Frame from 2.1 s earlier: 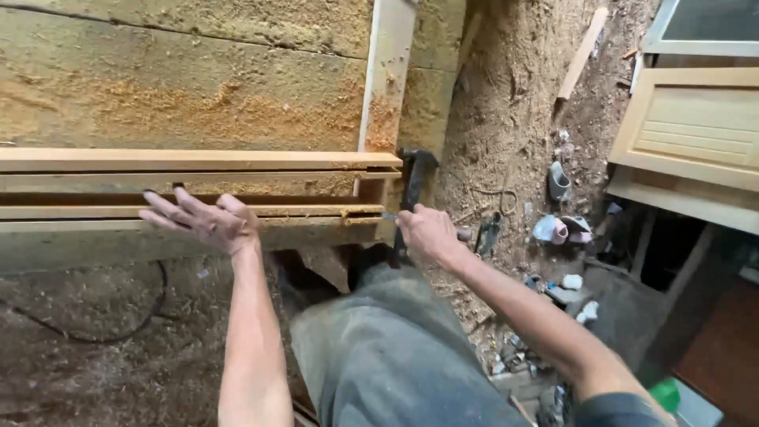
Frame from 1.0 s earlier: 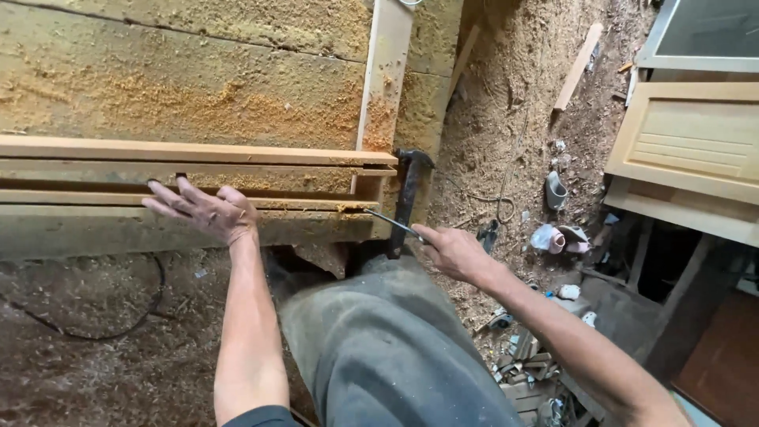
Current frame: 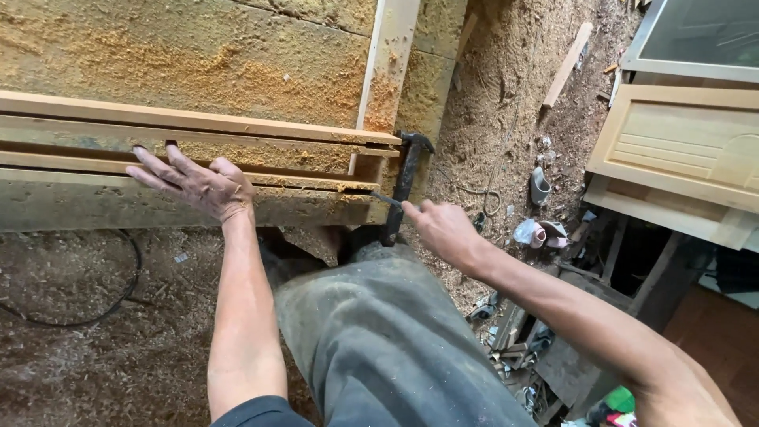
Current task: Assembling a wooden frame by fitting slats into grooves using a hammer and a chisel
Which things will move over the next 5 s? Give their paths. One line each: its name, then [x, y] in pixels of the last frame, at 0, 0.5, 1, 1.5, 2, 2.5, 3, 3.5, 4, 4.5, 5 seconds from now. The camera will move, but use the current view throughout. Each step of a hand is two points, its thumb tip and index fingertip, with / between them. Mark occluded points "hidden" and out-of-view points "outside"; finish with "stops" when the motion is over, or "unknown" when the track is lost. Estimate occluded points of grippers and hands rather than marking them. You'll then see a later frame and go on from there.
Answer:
wood-handled chisel: [421, 211] [409, 207] [406, 200] [400, 201] [350, 245] [361, 254] [256, 293] [244, 263] [247, 239] [328, 263] [396, 220]
long grooved wooden slat: [136, 174] [133, 176] [134, 180] [124, 184] [111, 176] outside [126, 302] [85, 255] [31, 186] [41, 176] [112, 189]
left hand: [207, 160]/[175, 143] [208, 165]/[177, 148] [214, 160]/[175, 147] [209, 168]/[173, 146] [225, 161]/[175, 148] [100, 201]/[87, 163] [155, 261]/[134, 322] [132, 257]/[108, 286] [105, 200]/[107, 176] [109, 195]/[115, 155] [235, 227]/[232, 165]
right hand: [421, 221]/[406, 201] [417, 211]/[398, 199] [394, 197]/[403, 202] [392, 196]/[401, 205] [349, 247]/[357, 254] [351, 243]/[343, 264] [310, 252]/[265, 236] [294, 230]/[269, 225] [267, 215]/[254, 225] [328, 271]/[326, 261] [388, 210]/[384, 213]

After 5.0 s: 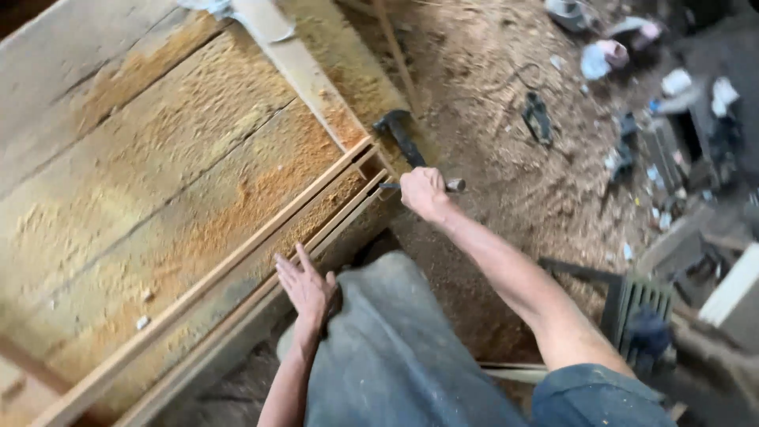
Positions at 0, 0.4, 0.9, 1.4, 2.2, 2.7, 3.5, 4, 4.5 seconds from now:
wood-handled chisel: [422, 186] [416, 159] [406, 167] [421, 139] [410, 118] [405, 217] [400, 262] [411, 270] [392, 252]
long grooved wooden slat: [261, 306] [238, 326] [238, 326] [238, 326] [238, 326] [238, 326] [238, 326] [238, 326] [220, 352]
long grooved wooden slat: [196, 306] [196, 306] [196, 306] [196, 306] [211, 281] [188, 274] [193, 277] [194, 279] [160, 296]
left hand: [330, 277]/[297, 245] [338, 281]/[306, 248] [339, 279]/[305, 244] [339, 265]/[302, 243] [314, 239]/[286, 215] [243, 240]/[204, 209] [214, 263]/[219, 238] [219, 284]/[211, 231] [243, 330]/[220, 305]
right hand: [410, 185]/[410, 188] [397, 175]/[403, 173] [397, 175]/[404, 179] [410, 143]/[417, 148] [391, 117]/[399, 126] [401, 196]/[395, 203] [396, 260]/[393, 265] [403, 262]/[401, 267] [384, 230]/[382, 243]

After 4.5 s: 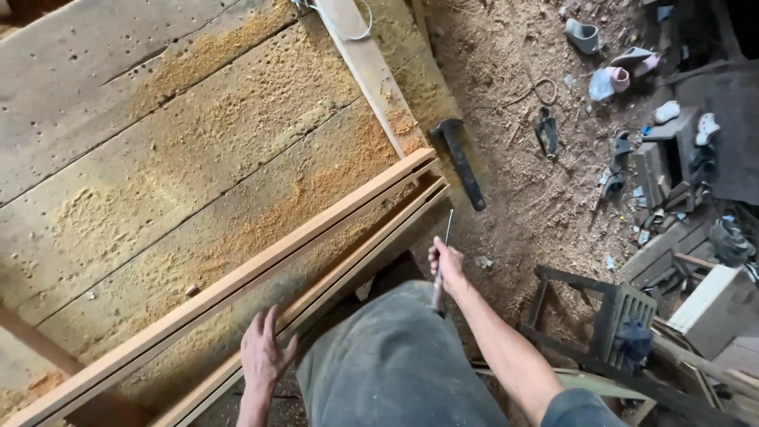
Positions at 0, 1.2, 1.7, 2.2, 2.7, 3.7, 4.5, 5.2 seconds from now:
wood-handled chisel: [442, 261] [466, 263] [465, 232] [425, 194] [340, 173] [338, 174] [347, 286] [360, 252]
long grooved wooden slat: [267, 352] [349, 377] [422, 116] [127, 332] [193, 288] [211, 275] [232, 274] [232, 274]
left hand: [295, 332]/[273, 305] [376, 361]/[354, 341] [458, 271]/[374, 240] [212, 371]/[189, 353] [194, 277]/[191, 302] [292, 264]/[260, 220] [321, 306]/[311, 296] [398, 317]/[383, 307]
right hand: [435, 238]/[432, 251] [473, 213]/[474, 237] [448, 234]/[420, 202] [437, 225]/[399, 188] [343, 208]/[332, 180] [338, 208]/[329, 189] [351, 289]/[353, 286] [435, 212]/[434, 208]

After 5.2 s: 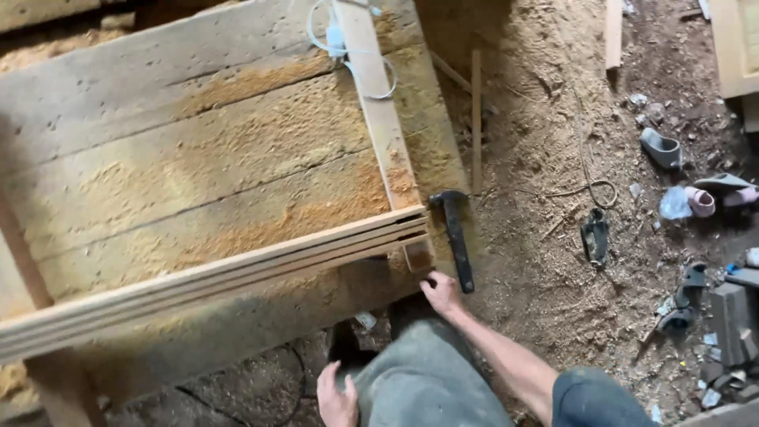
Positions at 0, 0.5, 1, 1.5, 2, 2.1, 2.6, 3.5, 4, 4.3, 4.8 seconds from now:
wood-handled chisel: [322, 299] [330, 285] [330, 337] [379, 211] [411, 222] [413, 222] [415, 228] [406, 189] [429, 231] stops
black claw hammer: [457, 240] [452, 228] [452, 231] [463, 243] [495, 266] [501, 267] [562, 241] [587, 261] [529, 260] [536, 257] [544, 257]
left hand: [345, 374]/[335, 357] [337, 272]/[335, 271] [377, 316]/[377, 313] [446, 210]/[447, 209] [446, 213]/[451, 204] [445, 213]/[450, 205] [444, 215]/[450, 209] [455, 199]/[457, 194] [459, 223]/[460, 215] stops
right hand: [423, 279]/[424, 275] [452, 253]/[466, 243] [456, 256]/[467, 248] [468, 270]/[464, 263] [488, 273]/[488, 275] [493, 270]/[493, 269] [553, 255]/[574, 234] [588, 257]/[596, 249] [529, 257]/[536, 243] [534, 257]/[540, 242] [543, 259]/[549, 242]

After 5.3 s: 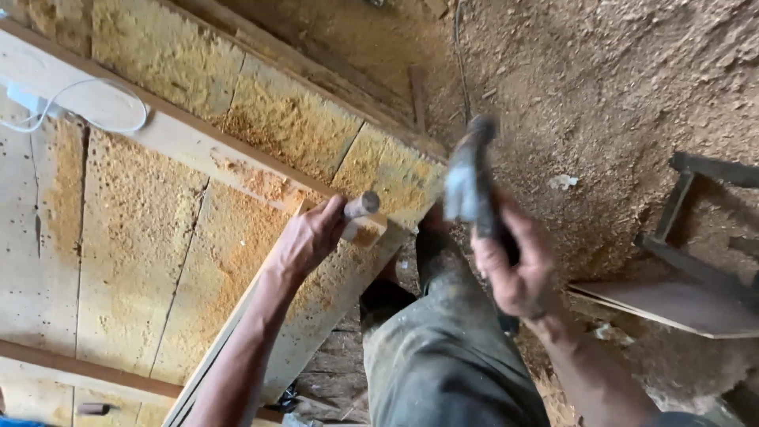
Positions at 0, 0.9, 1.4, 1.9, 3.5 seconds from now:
wood-handled chisel: [355, 210] [223, 210] [189, 231] stops
black claw hammer: [489, 219] [374, 200] [323, 218] [314, 232] [314, 232]
long grooved wooden slat: [206, 368] [206, 368] [195, 376] [185, 364] outside
left hand: [343, 228]/[345, 215] [226, 242]/[208, 228] [268, 295]/[237, 286] [239, 318]/[219, 300] [240, 391]/[244, 375]
right hand: [469, 250]/[474, 206] [384, 197]/[375, 162] [356, 197]/[351, 188] [389, 241]/[391, 238] [298, 291]/[311, 252]

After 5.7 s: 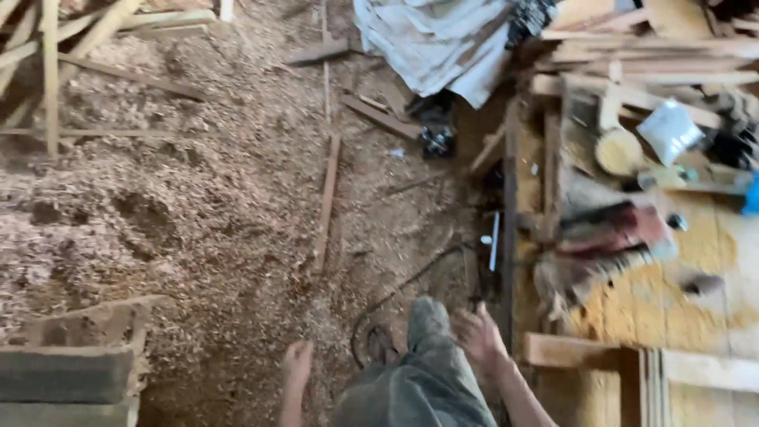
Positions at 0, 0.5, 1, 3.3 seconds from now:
right hand: [480, 319]/[458, 313] outside outside outside

